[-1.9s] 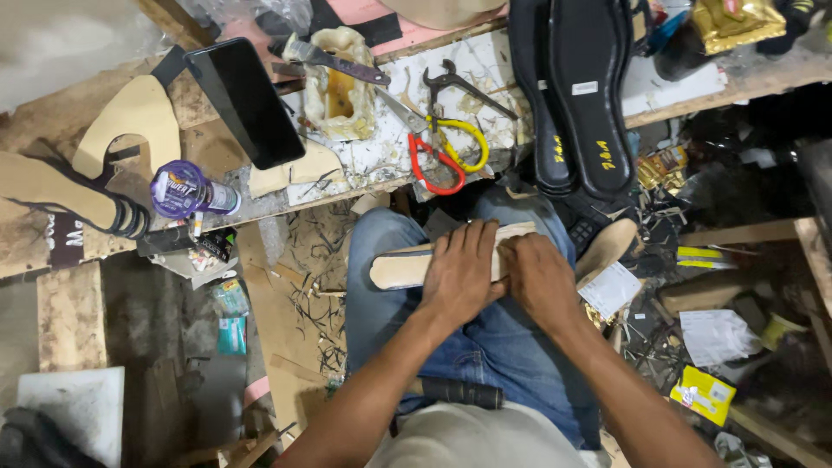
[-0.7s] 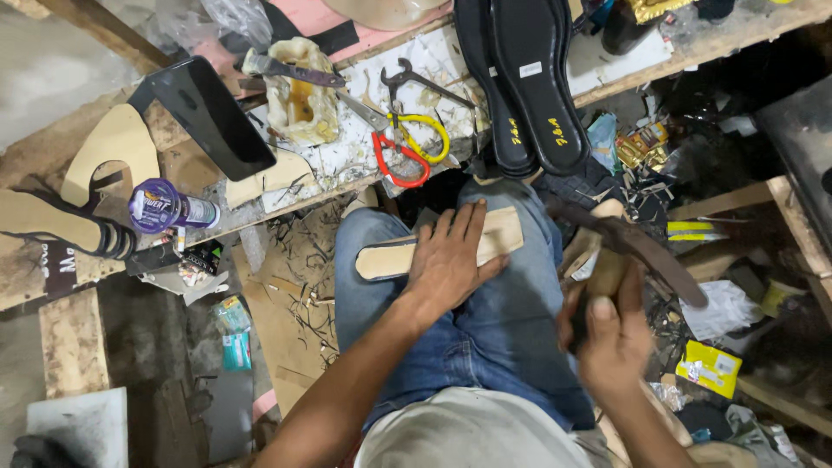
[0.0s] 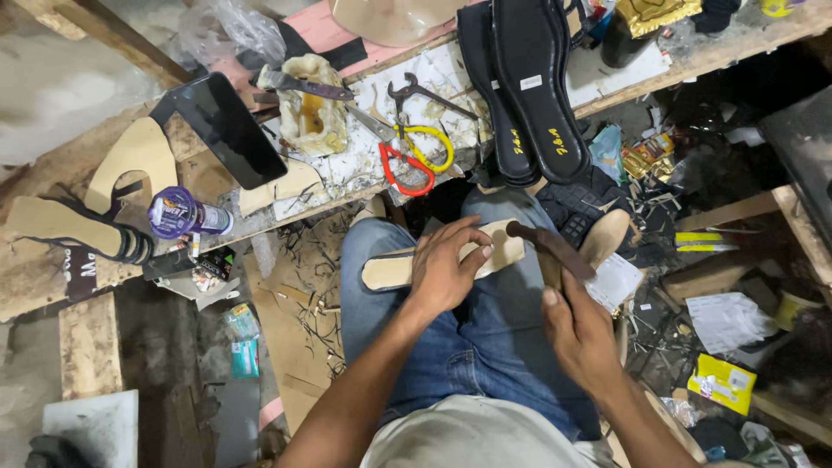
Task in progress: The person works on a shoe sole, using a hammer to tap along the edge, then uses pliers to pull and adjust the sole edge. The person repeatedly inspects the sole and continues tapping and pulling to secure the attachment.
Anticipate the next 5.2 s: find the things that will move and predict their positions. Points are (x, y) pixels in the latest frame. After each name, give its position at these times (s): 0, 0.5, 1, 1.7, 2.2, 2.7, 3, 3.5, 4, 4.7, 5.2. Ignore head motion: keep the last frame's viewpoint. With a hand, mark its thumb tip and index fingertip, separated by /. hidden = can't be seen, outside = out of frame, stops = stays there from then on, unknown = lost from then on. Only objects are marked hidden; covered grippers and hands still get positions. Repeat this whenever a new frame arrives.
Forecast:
wooden shoe last with insole: (442, 256) (442, 255) (443, 255) (443, 257) (445, 252) (350, 270) (312, 272) (289, 265) (345, 293) (338, 339) (331, 332)
hammer with black-wrapped handle: (556, 283) (545, 291) (559, 285) (554, 279) (563, 296) (524, 208) (426, 130) (420, 103) stops
left hand: (488, 251)/(485, 243) (483, 252)/(483, 239) (487, 249)/(465, 218) (487, 250)/(477, 218) (500, 285)/(483, 217) (275, 242)/(356, 221) (228, 252)/(301, 214) (214, 244)/(282, 209) (302, 237)/(311, 217) (315, 310)/(321, 286) (313, 293)/(314, 269)
right hand: (544, 294)/(547, 268) (531, 299)/(538, 267) (546, 289)/(547, 255) (545, 288)/(552, 249) (552, 311)/(559, 281) (510, 237)/(517, 196) (412, 149)/(402, 121) (370, 328)/(364, 245) (393, 371)/(389, 285) (400, 164)/(400, 138) (408, 170)/(412, 132)

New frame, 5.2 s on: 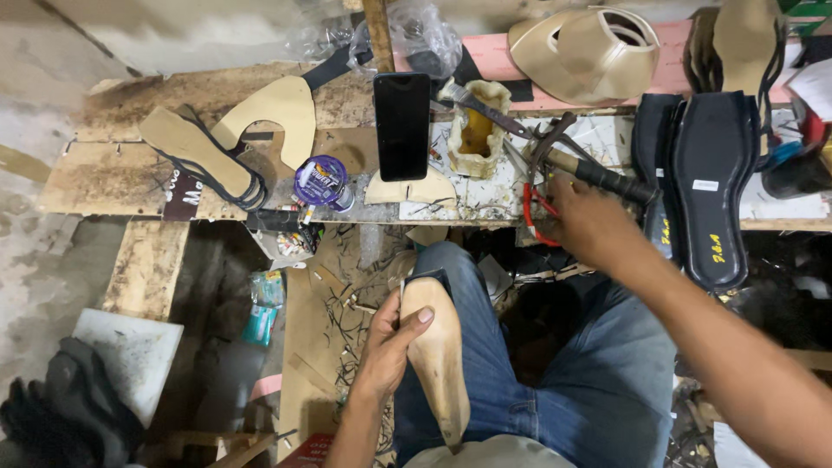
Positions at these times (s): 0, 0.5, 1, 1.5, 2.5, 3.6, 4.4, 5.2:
wooden shoe last with insole: (435, 356) (434, 352) (473, 338) (494, 354) (476, 346) (491, 299) (560, 340) (383, 257)
scissors with red and yellow handles: (539, 192) (570, 197) (549, 332) (539, 335) (554, 331) (576, 362) (626, 221) (526, 328)
left hand: (431, 313)/(431, 287) (431, 308)/(430, 291) (462, 284)/(461, 259) (489, 300)/(491, 276) (509, 333)/(511, 301) (476, 232)/(468, 210) (546, 408)/(564, 322) (450, 300)/(440, 256)
right hand: (543, 224)/(561, 192) (583, 184)/(564, 194) (532, 368)/(546, 309) (523, 386)/(537, 305) (558, 381)/(564, 307) (536, 416)/(542, 341) (606, 250)/(609, 219) (513, 393)/(537, 296)

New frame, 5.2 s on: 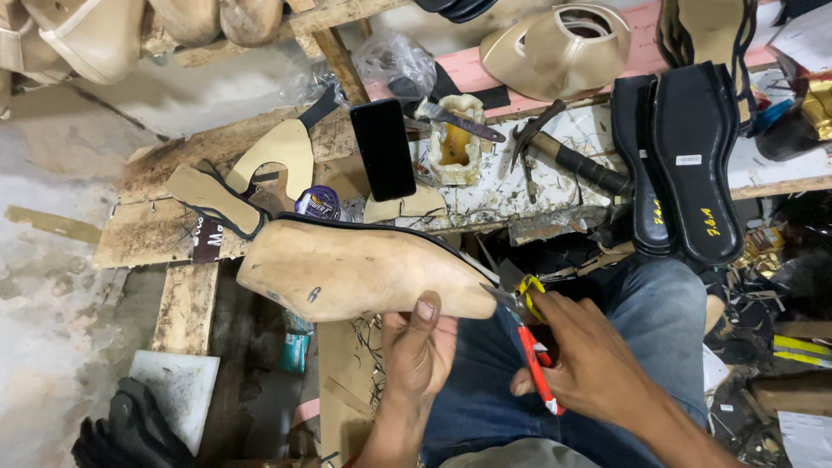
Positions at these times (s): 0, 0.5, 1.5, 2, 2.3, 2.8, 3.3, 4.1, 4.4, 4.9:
wooden shoe last with insole: (364, 270) (383, 279) (358, 279) (372, 289) (363, 287) (369, 291) (381, 292) (430, 275) (478, 285) (558, 252)
scissors with red and yellow handles: (524, 325) (516, 335) (572, 333) (546, 343) (550, 346) (554, 351) (547, 348) (581, 199) (580, 140) (580, 140)
left hand: (429, 303)/(420, 263) (405, 311)/(427, 263) (410, 306)/(398, 257) (449, 331)/(451, 285) (444, 340)/(441, 308) (452, 351)/(453, 327) (466, 353)/(467, 336) (483, 347)/(441, 285) (505, 366)/(476, 281) (377, 341)/(363, 300)
right hand: (510, 389)/(524, 291) (525, 385)/(495, 352) (582, 380)/(541, 345) (529, 409)/(541, 312) (551, 407)/(558, 352) (565, 383)/(557, 346) (552, 376)/(547, 352) (579, 237)/(598, 215) (555, 208)/(554, 138) (686, 181)/(628, 176)

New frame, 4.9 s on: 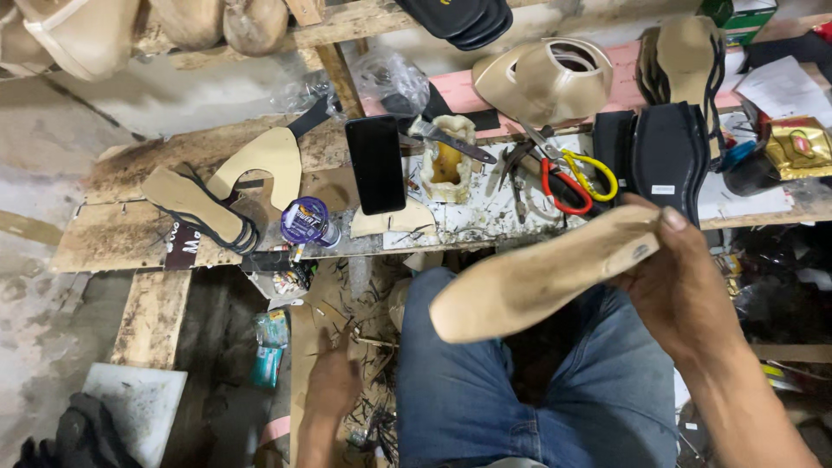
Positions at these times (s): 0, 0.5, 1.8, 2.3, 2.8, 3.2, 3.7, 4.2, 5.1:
wooden shoe last with insole: (546, 276) (514, 279) outside outside (806, 361) (630, 343) outside outside (588, 367)
left hand: (358, 358)/(345, 315) (443, 345)/(415, 294) (479, 313)/(487, 304) (450, 324)/(458, 318) (602, 348)/(598, 324) (527, 369)/(547, 344) (411, 452)/(429, 423) outside/(459, 430) (507, 388)/(503, 336)
right hand: (667, 215)/(612, 206) (647, 265)/(587, 258) outside unknown

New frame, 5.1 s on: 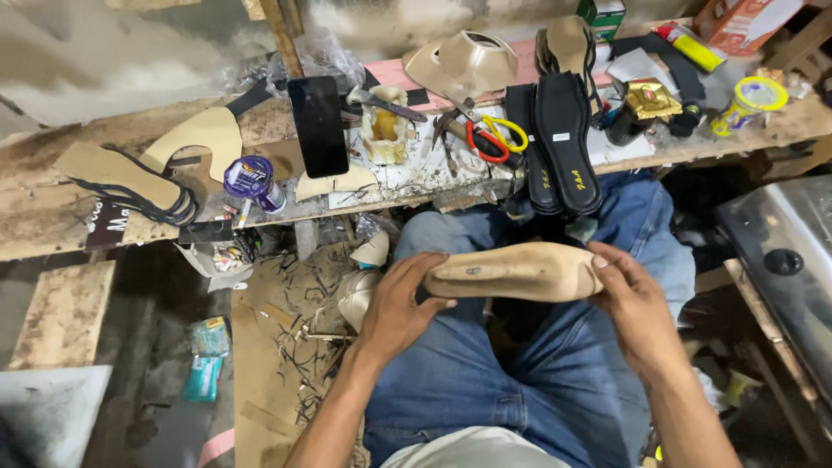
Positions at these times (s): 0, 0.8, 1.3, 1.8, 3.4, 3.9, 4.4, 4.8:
wooden shoe last with insole: (515, 273) (482, 252) (476, 274) (479, 252) (496, 282) (503, 273) (487, 266) (489, 271)
beige leather shoe upper: (462, 65) (462, 65) (465, 70) (495, 166) outside outside (707, 239) (592, 216)
left hand: (450, 304)/(443, 255) (425, 292)/(419, 249) (424, 312)/(410, 283) (420, 147)/(403, 126) (427, 288)/(431, 258) (434, 296)/(434, 250) (448, 288)/(437, 236) (566, 309)/(574, 281)
right hand: (598, 264)/(587, 248) (539, 196)/(542, 179) (463, 64)/(490, 52) (556, 225)/(563, 204) outside unknown

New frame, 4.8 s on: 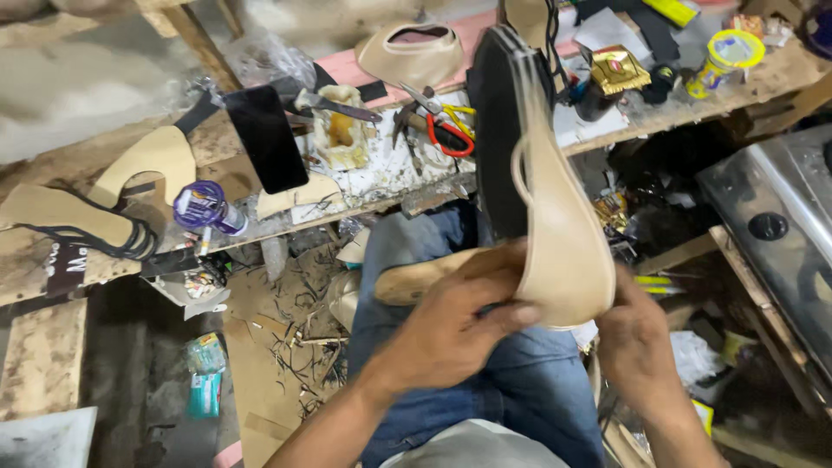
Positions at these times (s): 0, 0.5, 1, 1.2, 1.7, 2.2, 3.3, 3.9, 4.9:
wooden shoe last with insole: (449, 276) (449, 276) (449, 276) (449, 276) (449, 276) (471, 263) (480, 270) (484, 249) (304, 223)
beige leather shoe upper: (553, 208) (457, 285) (470, 290) (472, 281) (480, 265) (485, 273) (487, 275) (495, 251) (325, 228)
left hand: (518, 323)/(527, 291) (338, 292)/(361, 273) (391, 320)/(374, 283) (400, 303)/(383, 271) (423, 290)/(399, 252) (426, 285)/(402, 259) (428, 293)/(408, 260) (414, 273)/(395, 245) (311, 221)/(310, 198)
right hand: (616, 293)/(593, 252) (578, 250)/(517, 253) (544, 281)/(533, 273) (543, 273)/(533, 268) (553, 256)/(541, 249) (560, 256)/(554, 254) (569, 274)/(562, 270) (593, 251)/(584, 244) (364, 228)/(344, 148)

